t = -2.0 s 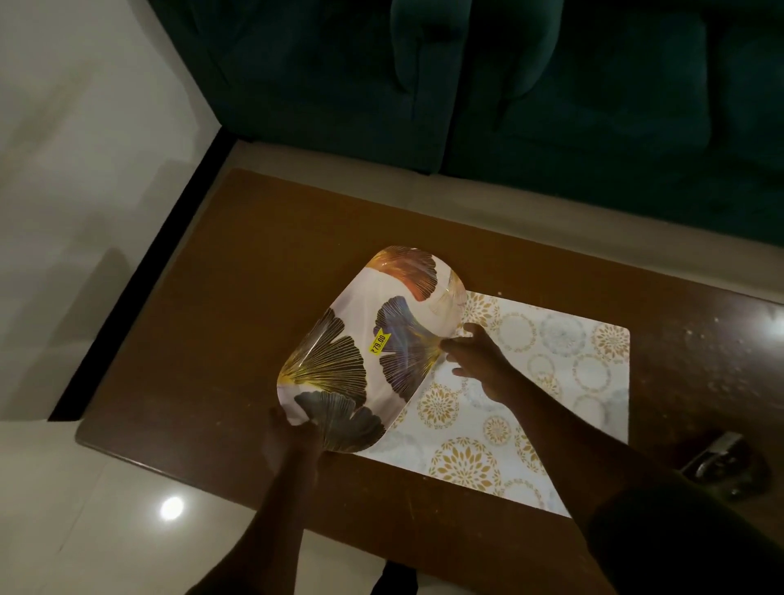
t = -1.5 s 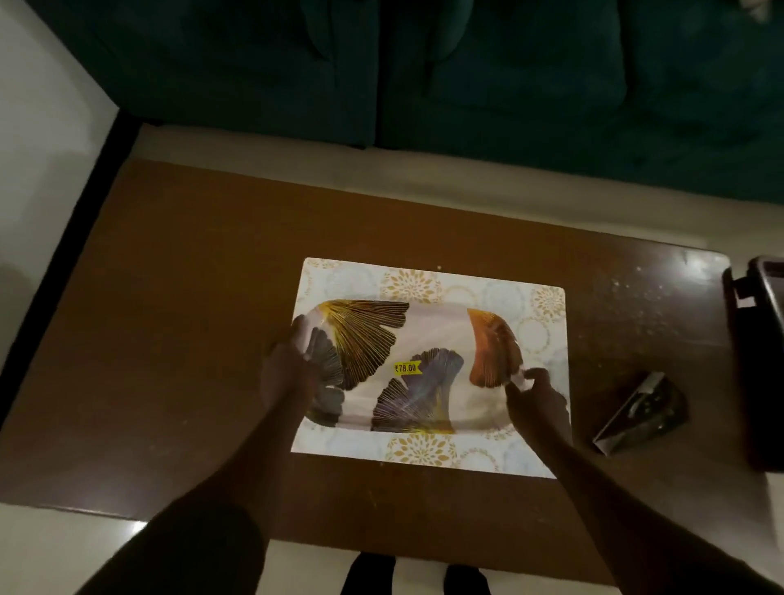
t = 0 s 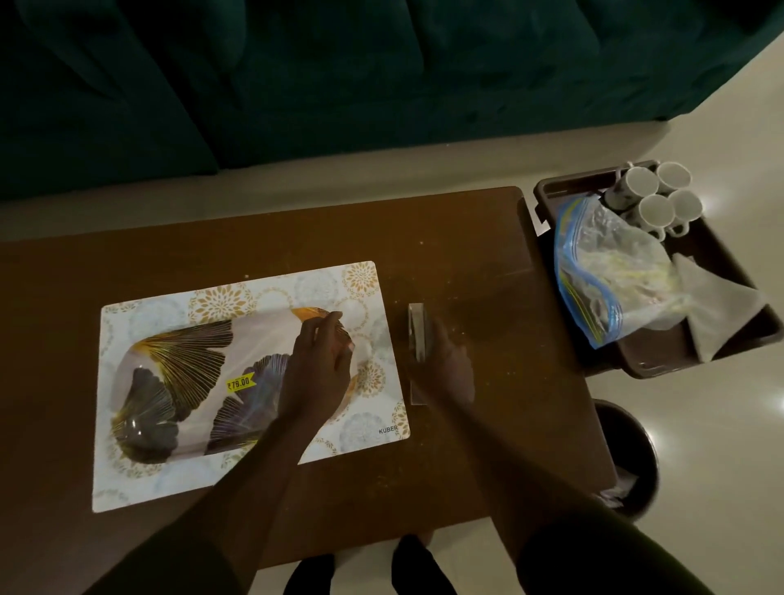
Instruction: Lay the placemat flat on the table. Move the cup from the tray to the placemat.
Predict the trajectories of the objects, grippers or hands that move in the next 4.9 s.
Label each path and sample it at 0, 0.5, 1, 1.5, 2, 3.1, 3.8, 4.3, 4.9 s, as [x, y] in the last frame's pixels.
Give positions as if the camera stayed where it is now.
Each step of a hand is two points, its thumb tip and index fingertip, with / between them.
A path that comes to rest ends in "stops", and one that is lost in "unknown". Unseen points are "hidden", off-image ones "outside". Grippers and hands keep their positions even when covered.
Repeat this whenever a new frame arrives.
white cup: [655, 215] [655, 215] [655, 215] [655, 215] [655, 215] [705, 188] [284, 267] [205, 336] [206, 349]
white cup: [684, 207] [684, 207] [684, 207] [684, 207] [684, 207] [738, 175] [335, 237] [254, 330] [248, 338]
left hand: [346, 344]/[338, 313] [386, 315]/[371, 291] [495, 258]/[483, 235] [639, 249]/[645, 228] [698, 232]/[694, 203] [713, 200]/[687, 169] [312, 277]/[273, 249] [239, 342]/[196, 319] [201, 372]/[218, 311]
right hand: [406, 347]/[432, 310] [457, 299]/[471, 286] [646, 259]/[649, 248] [770, 324]/[759, 311] [778, 263]/[767, 259] [717, 186]/[746, 165] [325, 267]/[333, 214] [255, 356]/[259, 308] [280, 342]/[235, 317]

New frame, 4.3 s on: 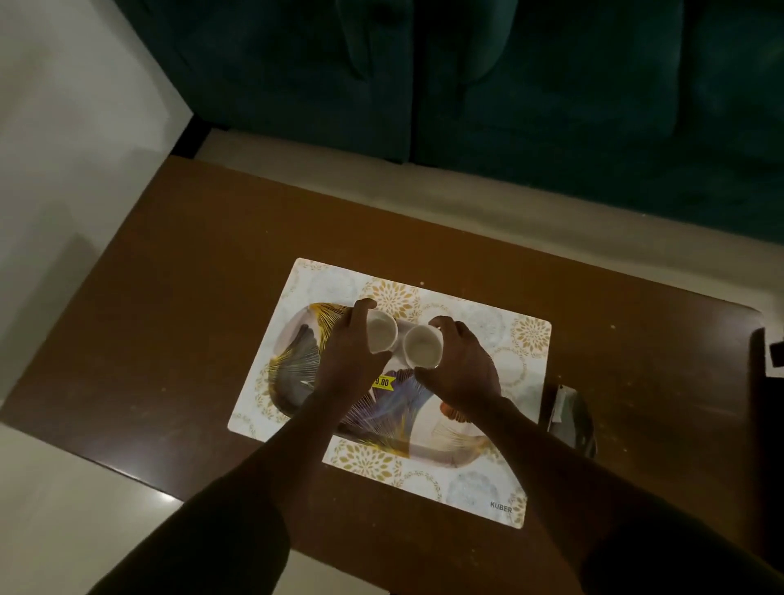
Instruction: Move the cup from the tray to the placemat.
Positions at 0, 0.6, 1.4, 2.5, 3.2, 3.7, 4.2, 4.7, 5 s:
white cup: [423, 346] [417, 353] stops
white cup: outside outside outside outside outside outside outside [725, 365] [487, 383]
white cup: outside outside outside outside outside outside outside [776, 325] [548, 360]
left hand: [401, 349]/[375, 310] [360, 361]/[398, 313] [379, 363]/[374, 321] [538, 311]/[553, 260] outside outside outside [741, 392]/[748, 329] [502, 407]/[501, 346]
right hand: [411, 370]/[432, 326] [439, 369]/[408, 324] [393, 374]/[427, 342] [730, 318]/[756, 297] outside outside outside [767, 345]/outside [529, 389]/[566, 335]

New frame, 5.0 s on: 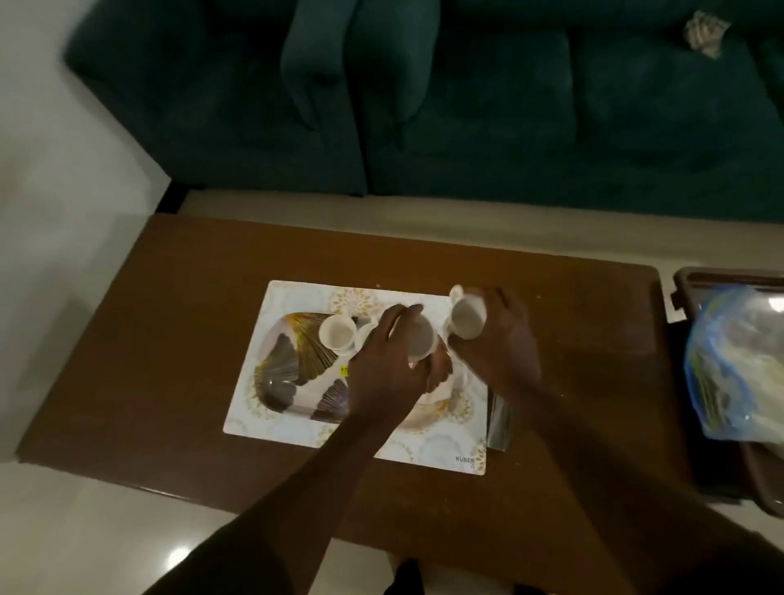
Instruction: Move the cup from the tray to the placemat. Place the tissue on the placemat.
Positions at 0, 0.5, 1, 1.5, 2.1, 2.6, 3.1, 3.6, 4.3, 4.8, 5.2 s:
white cup: [416, 337] [326, 384] [327, 389] [320, 381] [323, 376] stops
white cup: [467, 317] [392, 387] [386, 397] [380, 401] [363, 380] stops
left hand: [431, 354]/[421, 306] [340, 394]/[322, 362] [341, 409]/[321, 360] [337, 401]/[311, 368] [327, 390]/[313, 360] [329, 390]/[315, 358] [330, 350]/[319, 335] [495, 328]/[486, 308] outside outside unknown
right hand: [451, 339]/[473, 293] [374, 403]/[400, 367] [410, 385]/[402, 354] [398, 383]/[393, 370] [352, 404]/[359, 413] [349, 405]/[362, 409] [415, 345]/[424, 351] [599, 340]/[596, 343] outside outside outside

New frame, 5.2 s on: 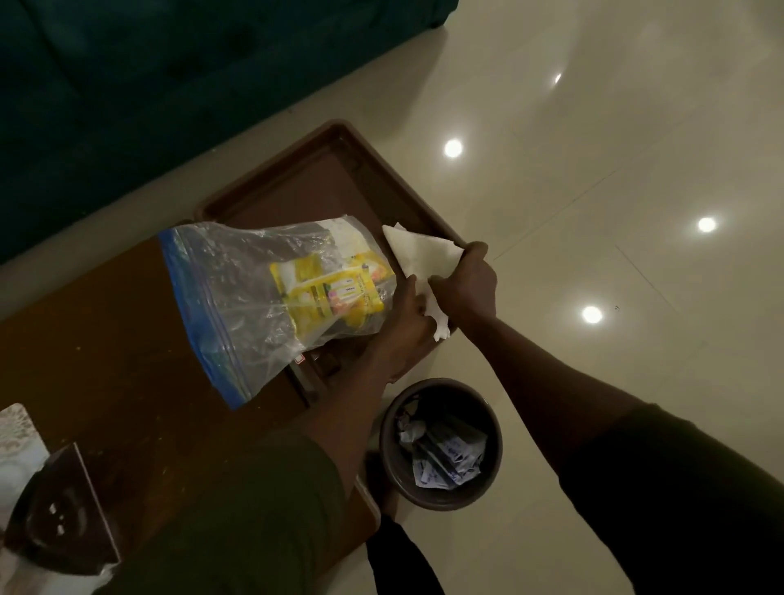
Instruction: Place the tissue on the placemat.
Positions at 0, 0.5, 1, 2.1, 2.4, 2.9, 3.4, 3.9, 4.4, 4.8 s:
folded white tissues: [428, 266] [399, 260] [127, 361] [17, 505] [4, 511] outside outside outside outside outside
clear zip bag with blue seal: [276, 298] [276, 298] [276, 298] [276, 298] [276, 298] [276, 298] [276, 298] [276, 298] [276, 298] [279, 282]
right hand: [437, 280]/[462, 256] [415, 260]/[408, 251] [83, 384]/[127, 347] outside/[2, 499] outside outside/[3, 525] [6, 555]/[4, 550] outside/[11, 527] outside/[15, 503] [138, 359]/[145, 331]

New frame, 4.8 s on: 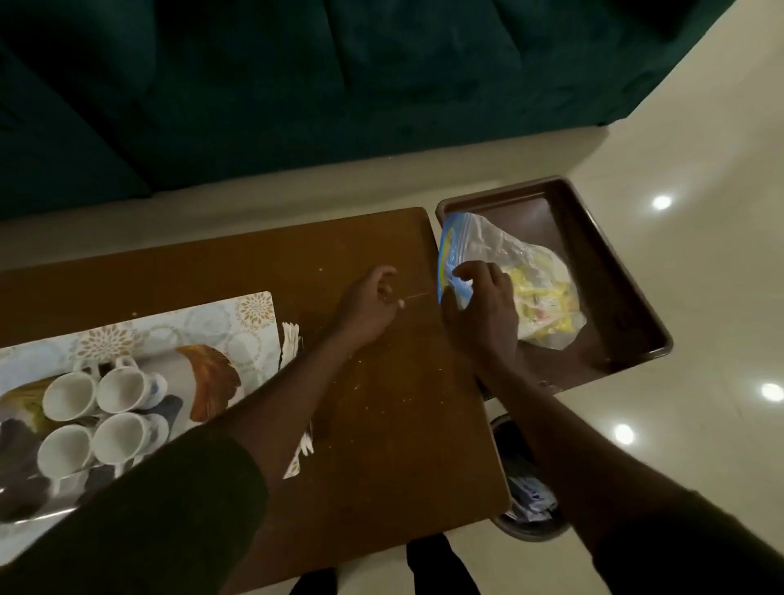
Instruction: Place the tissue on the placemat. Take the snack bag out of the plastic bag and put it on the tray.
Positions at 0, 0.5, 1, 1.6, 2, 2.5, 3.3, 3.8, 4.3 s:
clear zip bag with blue seal: [512, 280] [508, 283] [463, 232] [363, 297] [397, 288] [403, 302] [400, 297] [413, 282] [431, 286]
yellow Zoff snack packet: hidden hidden hidden hidden hidden [377, 299] [457, 234] [538, 292] [514, 302]
yellow Zoff snack packet: hidden hidden hidden hidden hidden hidden [397, 350] [423, 292] [436, 297]
left hand: [402, 299]/[395, 265] [492, 274]/[478, 287] [438, 212]/[429, 223] [336, 310]/[342, 321] [339, 313]/[343, 323] [352, 326]/[353, 339] [363, 283]/[354, 303] [403, 240]/[386, 258] [424, 252]/[416, 266]
right hand: [446, 293]/[458, 276] [518, 298]/[516, 292] [568, 208]/[559, 208] [392, 291]/[414, 263] [355, 299]/[369, 284] [367, 339]/[389, 284] [495, 250]/[476, 219] [567, 298]/[545, 282] [530, 290]/[537, 265]

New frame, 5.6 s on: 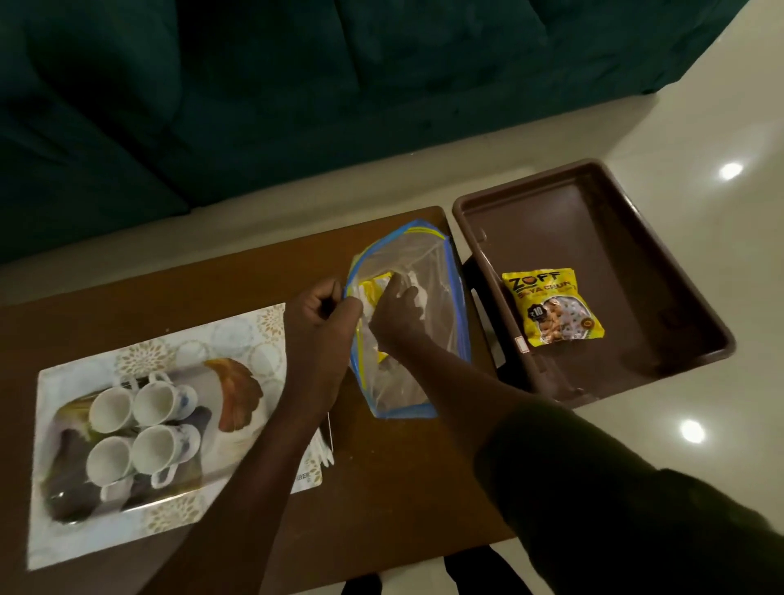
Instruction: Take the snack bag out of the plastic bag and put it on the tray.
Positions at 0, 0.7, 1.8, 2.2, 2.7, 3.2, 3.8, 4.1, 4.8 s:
clear zip bag with blue seal: [407, 321] [410, 296] [472, 270] [480, 274] [472, 277] [417, 239] [457, 308] [450, 324] [478, 323]
yellow Zoff snack packet: [382, 307] [406, 278] [655, 285] [629, 302] [639, 298] [632, 305] stops
left hand: [355, 304]/[338, 321] [352, 292]/[342, 316] [436, 245]/[431, 266] [456, 259]/[451, 274] [440, 266]/[442, 282] [371, 239]/[375, 254] [400, 307]/[356, 264] [395, 317]/[364, 264] [422, 328]/[416, 304]
right hand: [358, 321]/[400, 277] [406, 280]/[409, 288] [661, 304]/[660, 294] [619, 314]/[642, 323] [605, 306]/[615, 285] [431, 346]/[465, 254] [494, 276]/[486, 303] [529, 298]/[555, 286] [520, 343]/[537, 299]

